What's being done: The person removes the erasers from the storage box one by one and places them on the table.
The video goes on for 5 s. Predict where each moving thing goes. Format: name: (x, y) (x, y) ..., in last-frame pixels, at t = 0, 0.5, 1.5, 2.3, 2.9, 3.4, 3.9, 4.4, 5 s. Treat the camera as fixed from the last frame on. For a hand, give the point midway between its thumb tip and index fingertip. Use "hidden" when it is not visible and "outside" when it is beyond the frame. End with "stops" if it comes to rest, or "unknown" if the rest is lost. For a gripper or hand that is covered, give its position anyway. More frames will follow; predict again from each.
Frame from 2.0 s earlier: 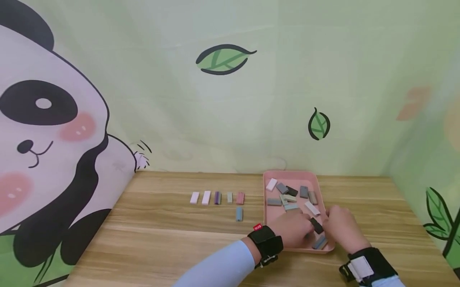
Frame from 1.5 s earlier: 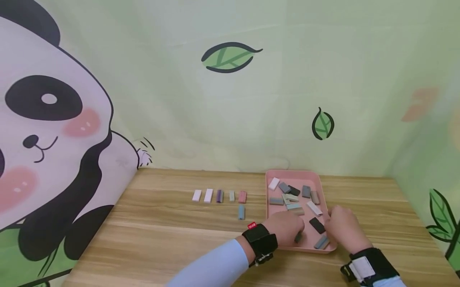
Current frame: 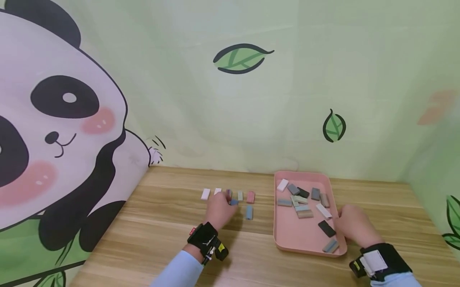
wide blue eraser: (234, 203) (238, 206) hidden (238, 212) stops
tan eraser: (305, 214) (305, 214) (305, 214) (305, 214) hidden hidden hidden (289, 206) (233, 189)
left hand: (233, 199) (236, 204) (245, 188) (304, 203) (302, 215) (301, 217) (292, 218) (284, 201) (231, 185)

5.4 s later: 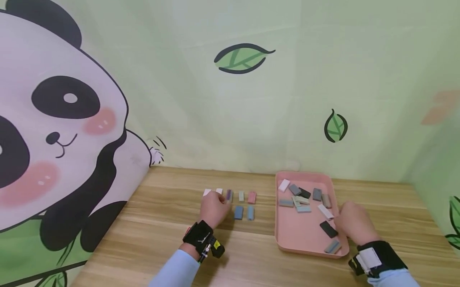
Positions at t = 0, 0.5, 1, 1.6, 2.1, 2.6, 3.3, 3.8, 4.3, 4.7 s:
tan eraser: (224, 200) (227, 205) (228, 206) (228, 208) stops
gray-blue eraser: (286, 203) (286, 203) (286, 203) (286, 203) (286, 203) hidden hidden hidden (277, 201) (227, 183)
left hand: (223, 201) (225, 203) (226, 205) (237, 183) (276, 179) (290, 197) (288, 205) (288, 207) (273, 196) (228, 179)

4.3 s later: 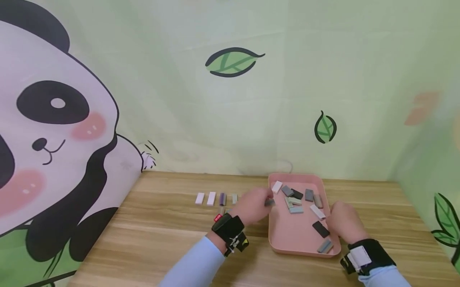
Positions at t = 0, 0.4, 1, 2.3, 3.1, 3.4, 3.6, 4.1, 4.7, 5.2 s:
gray-blue eraser: (270, 203) (220, 185) (204, 200) (211, 209) (210, 212) stops
left hand: (266, 198) (222, 182) (205, 196) (210, 206) (233, 179) (258, 175) (276, 180) (296, 207) (295, 211) (291, 216)

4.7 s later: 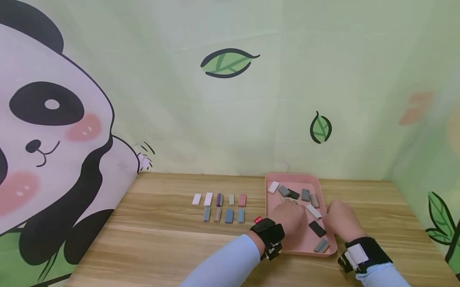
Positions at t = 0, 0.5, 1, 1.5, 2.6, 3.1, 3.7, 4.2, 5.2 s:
light blue eraser: hidden hidden hidden (252, 204) (194, 207) (194, 209) (193, 211) stops
left hand: (292, 211) (288, 216) (282, 219) (252, 201) (196, 204) (195, 205) (220, 189) (252, 192) (263, 207)
right hand: (316, 213) (316, 213) (316, 214) (316, 214) (316, 215) (316, 215) (316, 215) (316, 215) (307, 202)

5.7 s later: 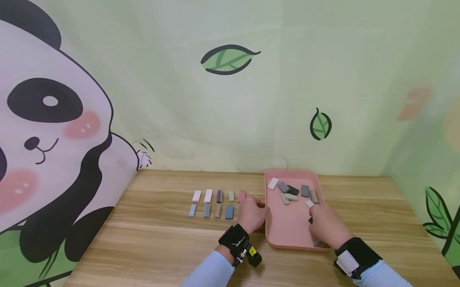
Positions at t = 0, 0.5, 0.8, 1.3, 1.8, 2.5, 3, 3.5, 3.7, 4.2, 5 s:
black eraser: (311, 221) (310, 222) (308, 223) (305, 224) (334, 190) (342, 191) (338, 192) (341, 197) stops
right hand: (300, 215) (300, 218) (299, 217) (293, 216) (320, 185) (330, 188) (327, 190) (329, 186) (326, 180) (304, 217) (302, 231)

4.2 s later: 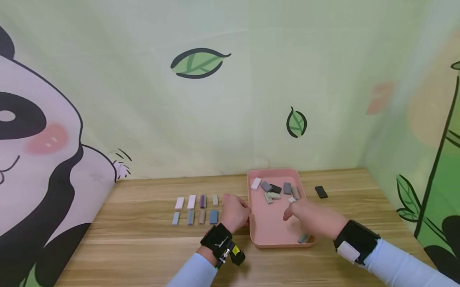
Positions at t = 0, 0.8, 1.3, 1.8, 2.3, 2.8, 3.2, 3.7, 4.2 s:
blue and gray striped eraser: (304, 238) (301, 239) (298, 234) (296, 217) (325, 174) (337, 180) (332, 185) (329, 187) (330, 191)
right hand: (286, 215) (286, 229) (287, 229) (284, 213) (310, 172) (323, 178) (319, 182) (318, 183) (318, 176)

